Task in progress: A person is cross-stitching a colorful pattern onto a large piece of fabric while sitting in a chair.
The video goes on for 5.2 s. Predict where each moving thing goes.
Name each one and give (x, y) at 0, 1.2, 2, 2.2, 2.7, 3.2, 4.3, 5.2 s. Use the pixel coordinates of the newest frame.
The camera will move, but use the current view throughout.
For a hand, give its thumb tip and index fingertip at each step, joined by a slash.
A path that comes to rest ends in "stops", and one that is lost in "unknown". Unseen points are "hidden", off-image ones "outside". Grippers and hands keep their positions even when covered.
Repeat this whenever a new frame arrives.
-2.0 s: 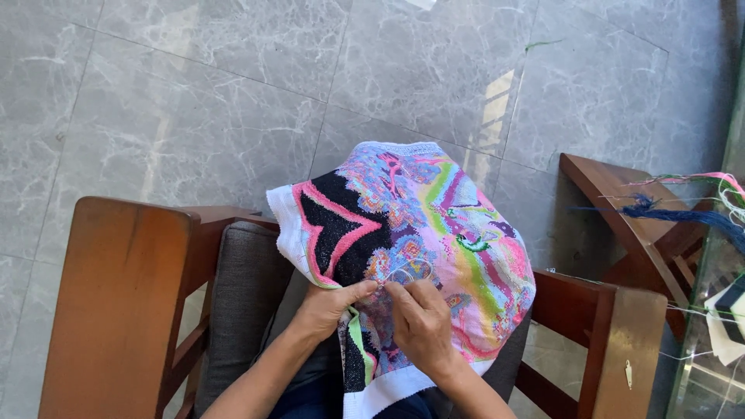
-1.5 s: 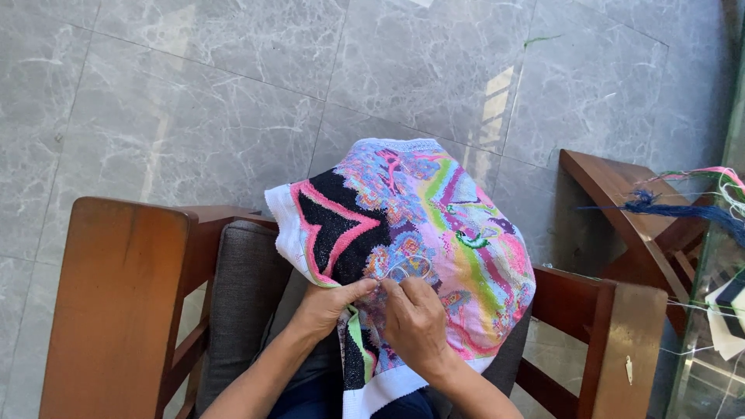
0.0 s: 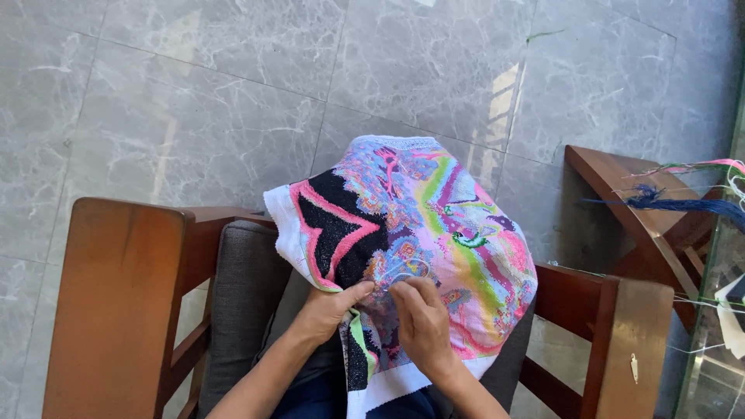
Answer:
left hand: (374, 282)/(362, 247) (373, 288)/(355, 249) (375, 282)/(362, 244) (377, 281)/(368, 246) (379, 284)/(378, 252) (378, 285)/(379, 255) (383, 293)/(380, 257) (382, 292)/(374, 257)

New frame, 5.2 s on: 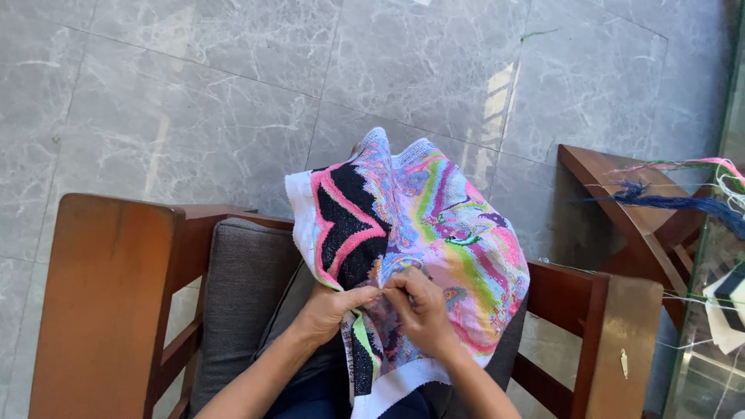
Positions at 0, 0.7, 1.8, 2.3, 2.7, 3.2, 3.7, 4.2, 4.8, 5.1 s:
left hand: (376, 290)/(368, 255) (363, 288)/(362, 259) (357, 272)/(351, 243) (365, 287)/(357, 254) (366, 287)/(360, 255) (366, 287)/(357, 255) (366, 287)/(353, 254) (368, 287)/(353, 253) (371, 284)/(361, 253) (371, 283)/(361, 249)

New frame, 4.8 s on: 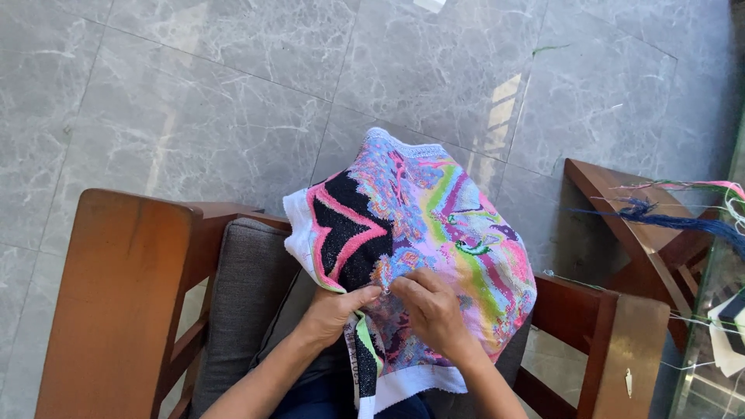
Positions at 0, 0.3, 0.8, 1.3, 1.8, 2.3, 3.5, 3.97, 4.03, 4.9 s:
needle with white thread: (389, 287) (388, 288) (390, 291) (379, 286) (410, 253) (444, 288) (385, 288) stops
right hand: (399, 287)/(393, 287) (397, 287)/(393, 288) (404, 294)/(398, 290) (383, 295)/(381, 297) (463, 243)/(449, 246) (463, 282)/(457, 287) (403, 295)/(390, 296) (398, 293)/(392, 290) stops

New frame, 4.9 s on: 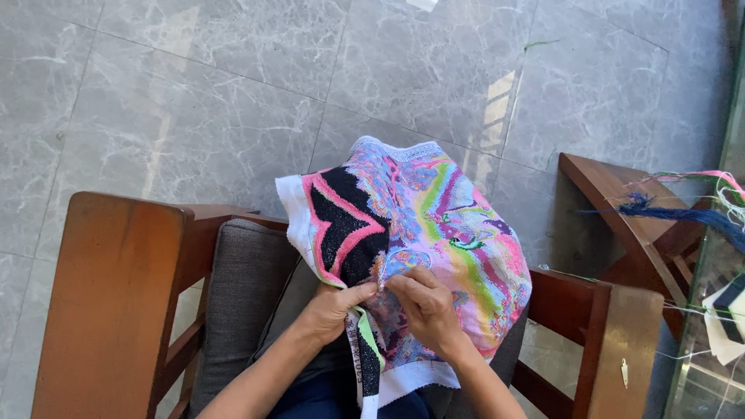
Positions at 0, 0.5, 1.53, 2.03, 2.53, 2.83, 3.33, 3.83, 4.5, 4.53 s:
needle with white thread: (383, 284) (382, 285) (376, 290) (378, 334) (443, 342) (391, 297) (383, 289) stops
left hand: (376, 287)/(374, 254) (375, 287)/(372, 255) (373, 302)/(370, 266) (369, 280)/(367, 257) (374, 290)/(366, 259) stops
right hand: (394, 286)/(388, 283) (394, 287)/(386, 287) (381, 298)/(380, 294) (385, 369)/(393, 384) (460, 363)/(441, 367) (406, 301)/(401, 298) (399, 296)/(390, 288) (396, 292)/(386, 290) stops

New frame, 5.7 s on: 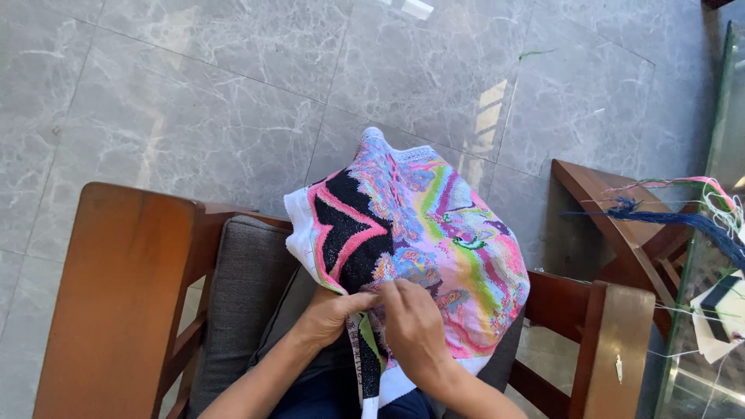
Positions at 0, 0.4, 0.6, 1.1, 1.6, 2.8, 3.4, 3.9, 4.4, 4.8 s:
needle with white thread: (383, 282) (377, 274) (371, 276) (521, 241) (394, 287) (385, 278) (387, 284) stops
left hand: (383, 297)/(375, 261) (378, 296)/(374, 258) (370, 285)/(373, 262) (371, 279)/(367, 250) (379, 288)/(371, 255) stops
right hand: (391, 293)/(385, 288) (377, 290)/(374, 282) (377, 293)/(367, 289) (590, 263)/(594, 267) (401, 295)/(397, 289) (390, 291)/(384, 288) (397, 288)/(392, 286) stops

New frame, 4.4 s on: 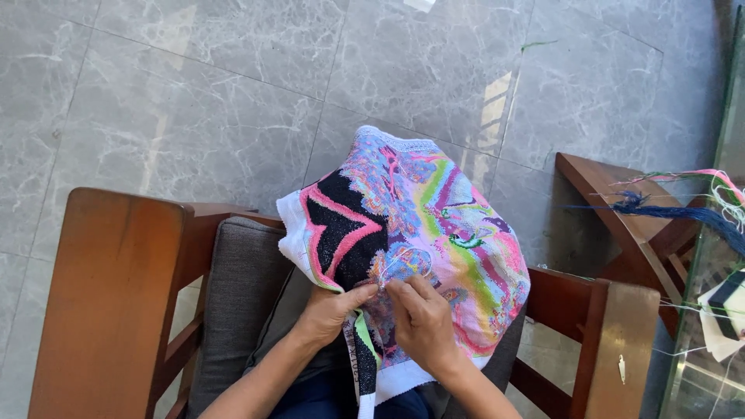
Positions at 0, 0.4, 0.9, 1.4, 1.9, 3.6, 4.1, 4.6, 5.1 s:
needle with white thread: (384, 284) (382, 285) (381, 286) (384, 284) (383, 283) (427, 338) (511, 399) (457, 354) (382, 294)
right hand: (395, 291)/(389, 286) (391, 289)/(387, 288) (390, 288)/(386, 285) (393, 288)/(388, 284) (390, 285)/(388, 287) (495, 384)/(501, 386) (540, 415)/(536, 383) unknown

